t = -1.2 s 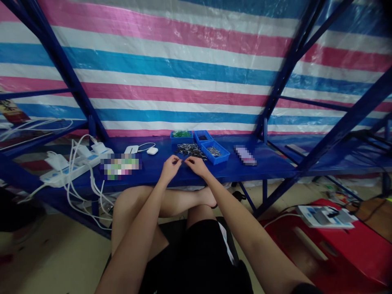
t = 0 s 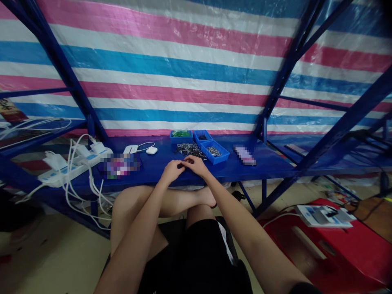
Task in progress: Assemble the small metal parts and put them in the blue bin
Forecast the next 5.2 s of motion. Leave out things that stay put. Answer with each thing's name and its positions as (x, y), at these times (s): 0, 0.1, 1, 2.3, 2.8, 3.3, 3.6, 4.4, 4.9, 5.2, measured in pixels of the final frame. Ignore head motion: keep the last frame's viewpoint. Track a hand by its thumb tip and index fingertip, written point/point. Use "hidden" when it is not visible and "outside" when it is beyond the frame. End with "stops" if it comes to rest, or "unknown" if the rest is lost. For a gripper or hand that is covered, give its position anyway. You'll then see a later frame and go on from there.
small black metal clip: (183, 163) (183, 163) (195, 141) hidden hidden hidden hidden hidden hidden hidden
right hand: (184, 163)/(184, 162) (185, 162)/(184, 163) (195, 143)/(196, 144) (182, 153)/(181, 153) (182, 163)/(179, 160) (187, 163)/(185, 163) (187, 162)/(186, 163) (184, 164)/(183, 165) (184, 164)/(182, 165) (185, 160)/(184, 164)

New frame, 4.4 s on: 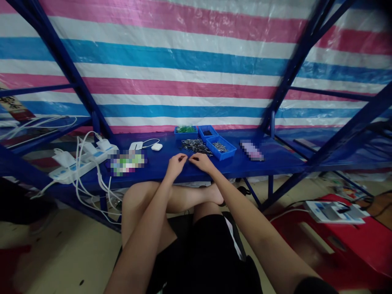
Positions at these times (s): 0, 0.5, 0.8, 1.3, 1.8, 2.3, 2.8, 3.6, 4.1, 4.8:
small black metal clip: (189, 158) (189, 158) (190, 157) (190, 159) (192, 156) (191, 157) (199, 133) hidden hidden hidden
right hand: (191, 159)/(189, 160) (190, 159)/(189, 161) (192, 156)/(191, 160) (192, 159)/(190, 161) (193, 156)/(192, 157) (192, 158)/(190, 159) (201, 136)/(201, 136) (194, 147)/(192, 147) (195, 147)/(193, 147) (197, 149)/(195, 149)

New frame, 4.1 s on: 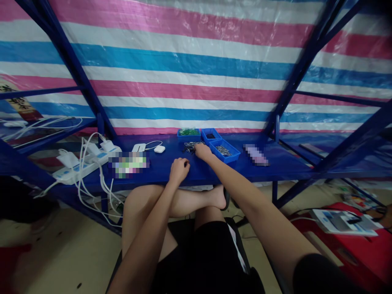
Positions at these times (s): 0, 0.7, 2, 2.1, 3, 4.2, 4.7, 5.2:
right hand: (198, 151)/(196, 150) (200, 153)/(198, 152) (204, 154)/(202, 155) (204, 154)/(201, 155) (196, 163)/(193, 162) stops

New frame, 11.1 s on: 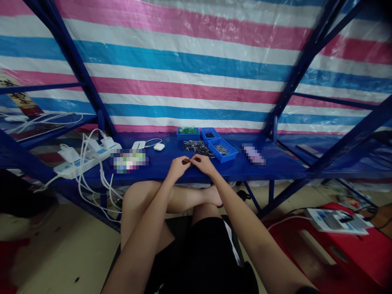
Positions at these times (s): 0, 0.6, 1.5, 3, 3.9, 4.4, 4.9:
small black metal clip: hidden hidden hidden hidden (199, 150) (192, 160) (193, 160)
right hand: (192, 161)/(191, 162) (192, 159)/(190, 160) (191, 161)/(190, 163) (197, 151)/(197, 150) (203, 153)/(200, 153) (195, 161)/(190, 159) (195, 161)/(191, 160)

